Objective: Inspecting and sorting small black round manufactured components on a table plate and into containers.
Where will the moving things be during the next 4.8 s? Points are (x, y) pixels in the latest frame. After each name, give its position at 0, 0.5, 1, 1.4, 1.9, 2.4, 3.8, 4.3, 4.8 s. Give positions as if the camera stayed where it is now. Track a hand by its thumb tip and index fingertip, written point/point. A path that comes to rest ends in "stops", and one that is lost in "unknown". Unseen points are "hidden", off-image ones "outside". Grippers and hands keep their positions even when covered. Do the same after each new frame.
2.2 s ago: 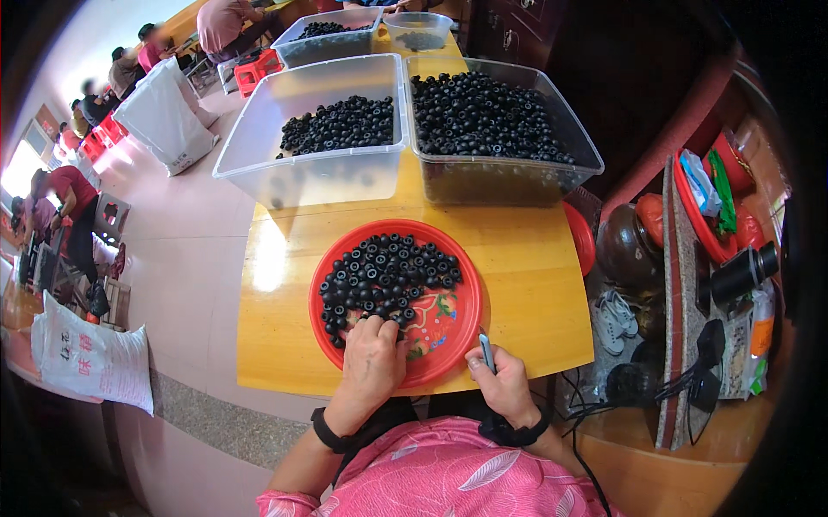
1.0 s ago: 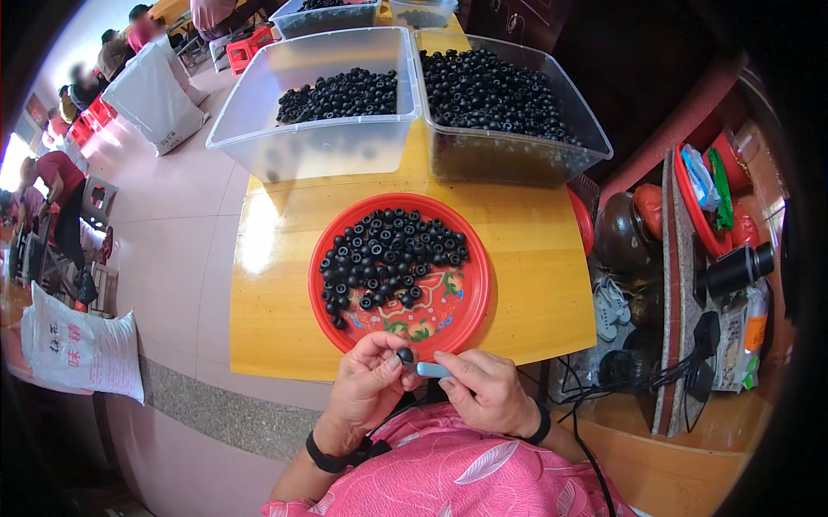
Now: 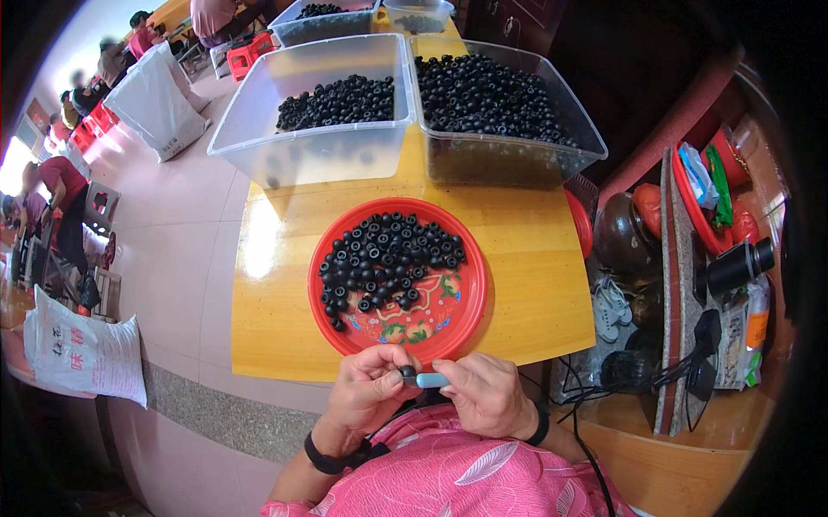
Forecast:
small knife with light blue handle: (432, 380) (461, 354) (464, 341) (499, 328) (489, 333) (484, 331) (430, 368) (435, 373) (457, 335)
black round bead: (408, 374) (412, 369) (436, 355) hidden hidden hidden hidden hidden hidden
black round bead: hidden hidden hidden hidden hidden (392, 341) (407, 358) (412, 366) (412, 364)
left hand: (396, 374)/(404, 360) (400, 375)/(409, 365) (426, 349)/(430, 343) (360, 212)/(361, 190) (368, 313)/(365, 303) (384, 347)/(386, 333) (391, 360)/(404, 351) (396, 368)/(413, 362) (400, 366)/(410, 363)
right hand: (445, 388)/(442, 360) (453, 361)/(456, 338) (453, 358)/(445, 350) (485, 340)/(478, 337) (476, 344)/(470, 341) (486, 343)/(479, 340) (445, 380)/(446, 352) (449, 380)/(449, 356) (463, 347)/(464, 330)

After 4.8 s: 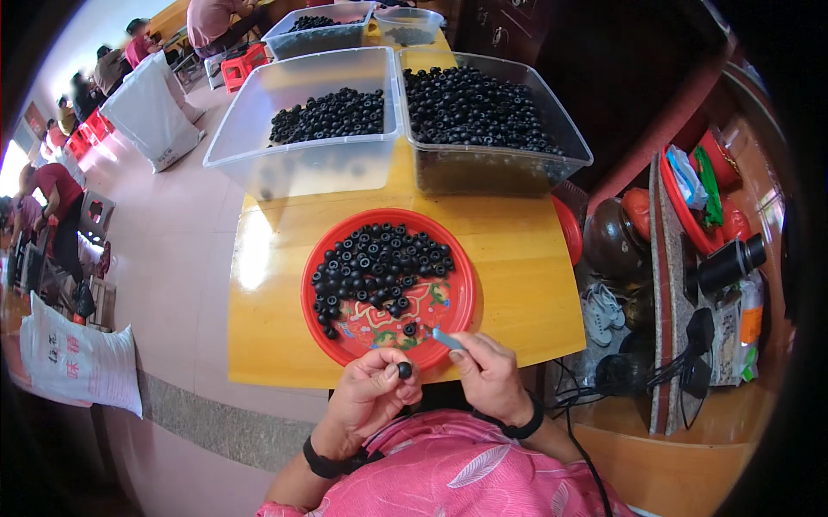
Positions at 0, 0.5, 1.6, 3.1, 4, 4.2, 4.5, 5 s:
small knife with light blue handle: (448, 341) (446, 350) hidden (426, 363) (469, 332) (453, 351) (437, 351) (438, 347)
black round bead: (404, 370) (430, 370) hidden hidden hidden hidden hidden hidden
black round bead: (410, 330) (410, 330) hidden (399, 352) (400, 361) (403, 361) (416, 366) (415, 362)
left hand: (392, 371)/(402, 368) (419, 370)/(430, 363) (411, 336)/(417, 322) (387, 354)/(398, 342) (388, 368)/(397, 354) (390, 361)/(400, 351) (405, 365)/(412, 355) (405, 367)/(413, 349)
right hand: (454, 353)/(455, 336) (441, 366)/(431, 362) unknown

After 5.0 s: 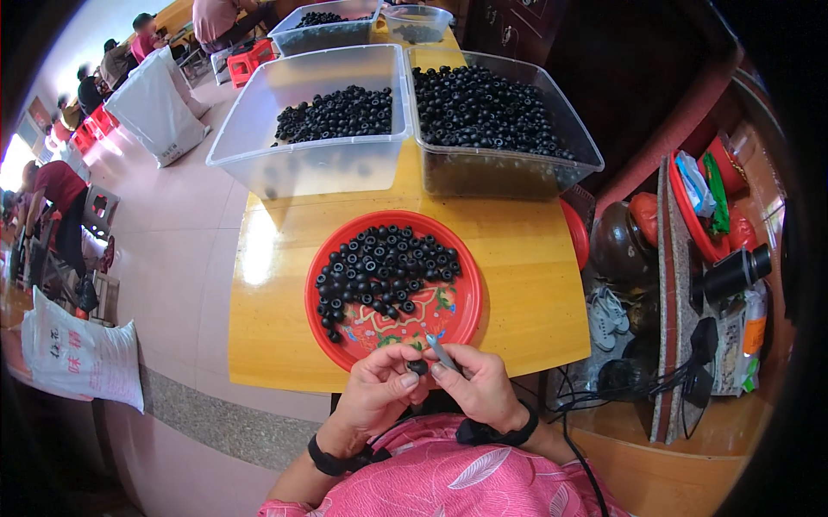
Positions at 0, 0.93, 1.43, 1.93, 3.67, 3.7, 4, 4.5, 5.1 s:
small knife with light blue handle: (441, 353) (430, 368) (448, 337) (454, 350) (439, 371) (437, 371) (438, 372) (427, 378) (429, 381)
black round bead: (418, 367) (405, 357) (421, 387) (438, 372) hidden hidden hidden hidden hidden
black round bead: hidden hidden hidden hidden (417, 377) (414, 375) (401, 367) stops
left hand: (408, 373)/(417, 355) (393, 359)/(402, 347) (411, 388)/(417, 377) (428, 370)/(435, 364) (408, 382)/(414, 361) (405, 380)/(411, 360) (392, 373)/(397, 355) stops
right hand: (435, 370)/(427, 355) (444, 380)/(439, 356) (460, 353)/(459, 329) (445, 369)/(437, 361) (431, 385)/(429, 363) (433, 383)/(431, 361) (445, 383)/(446, 361) (439, 390)/(441, 365) (442, 393)/(441, 367)

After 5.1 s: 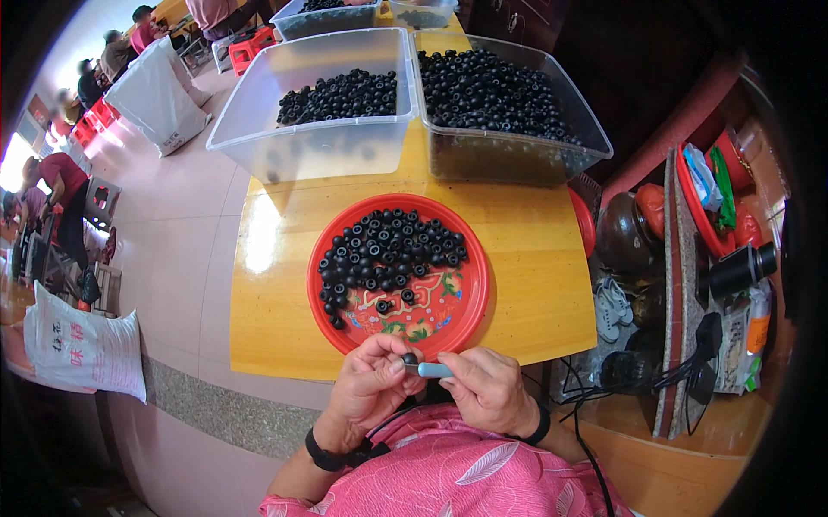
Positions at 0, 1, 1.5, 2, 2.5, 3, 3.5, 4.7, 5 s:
small knife with light blue handle: (435, 370) (482, 333) (482, 330) (483, 330) (430, 362) (432, 357) (432, 356) (466, 330) (483, 320)
black round bead: (410, 359) (431, 302) hidden hidden hidden hidden hidden hidden hidden
black round bead: (383, 306) (384, 305) (384, 305) (404, 329) (403, 343) (407, 346) (409, 345) (448, 351) (449, 288)
left hand: (397, 366)/(401, 349) (420, 286)/(424, 282) (385, 312)/(382, 296) (397, 330)/(403, 318) (391, 342)/(402, 334) (393, 343)/(405, 333) (395, 344)/(408, 333) (431, 348)/(443, 341) (407, 281)/(429, 281)
right hand: (447, 382)/(447, 356) (482, 343)/(482, 330) (485, 339)/(484, 330) (485, 341)/(482, 328) (441, 376)/(445, 349) (443, 374)/(446, 346) (443, 372)/(447, 344) (454, 349)/(450, 346) (471, 337)/(465, 337)

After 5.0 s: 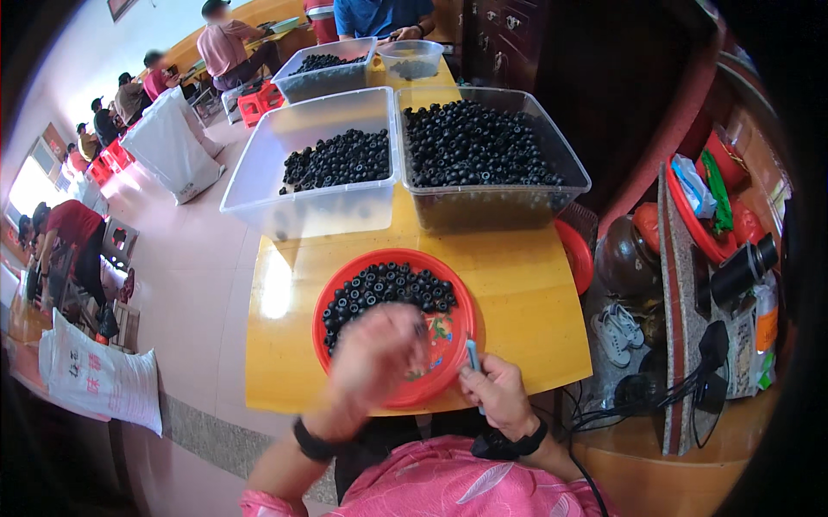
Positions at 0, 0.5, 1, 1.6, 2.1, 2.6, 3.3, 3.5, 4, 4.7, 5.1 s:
small knife with light blue handle: (474, 358) (483, 359) (486, 358) (432, 400) (424, 403) (423, 404) (455, 376) (451, 387) (480, 372) (496, 367) (495, 368)
black round bead: (403, 338) (402, 337) (408, 353) (394, 389) (397, 392) (397, 396) (404, 388) (428, 399) hidden hidden hidden
black round bead: hidden hidden hidden (340, 364) (340, 364) (340, 364) (340, 364) (340, 364) (340, 364) (340, 360) (356, 369)
left hand: (391, 326)/(411, 325) (401, 344)/(398, 337) (413, 360)/(409, 348) (391, 399)/(388, 382) (387, 399)/(392, 385) (389, 401)/(392, 386) (394, 396)/(397, 382) (421, 401)/(421, 389) (414, 350)/(419, 346) (349, 366)/(339, 358) (354, 367)/(355, 355)
right hand: (462, 374)/(457, 374) (474, 372)/(472, 373) (480, 370)/(473, 373) (443, 410)/(444, 393) (438, 414)/(439, 394) (440, 415)/(439, 392) (458, 386)/(461, 373) (439, 399)/(442, 388) (468, 387)/(465, 386) (480, 374)/(478, 376) (479, 375)/(478, 376)

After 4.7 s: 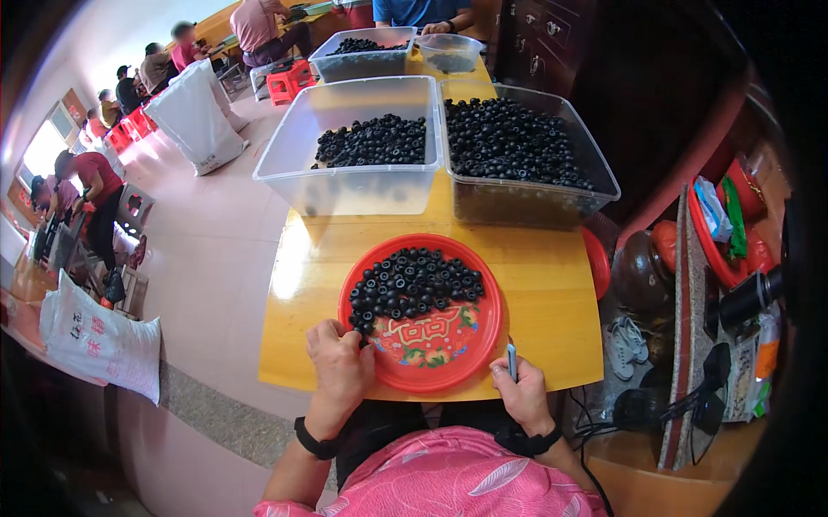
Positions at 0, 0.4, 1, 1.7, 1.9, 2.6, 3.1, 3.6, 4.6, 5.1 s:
small knife with light blue handle: (512, 362) (512, 364) (442, 388) (440, 387) (451, 369) (457, 367) (470, 369) (456, 386) (476, 362) (464, 364)
black round bead: (362, 341) (380, 351) (413, 369) (418, 375) (420, 382) (439, 382) (447, 375) (441, 370) (441, 376) (445, 383)
left hand: (367, 349)/(359, 340) (372, 351)/(375, 339) (403, 369)/(413, 361) (409, 376)/(415, 367) (409, 384)/(415, 374) (427, 381)/(431, 371) (435, 377)/(443, 369) (426, 374)/(432, 364) (429, 378)/(435, 369) (434, 384)/(439, 372)
right hand: (496, 368)/(494, 370) (496, 369)/(494, 370) (453, 400)/(458, 380) (453, 402)/(455, 377) (465, 386)/(468, 363) (444, 381)/(442, 370) (464, 381)/(461, 362) (468, 400)/(468, 375) (479, 376)/(483, 355) (451, 382)/(447, 373)

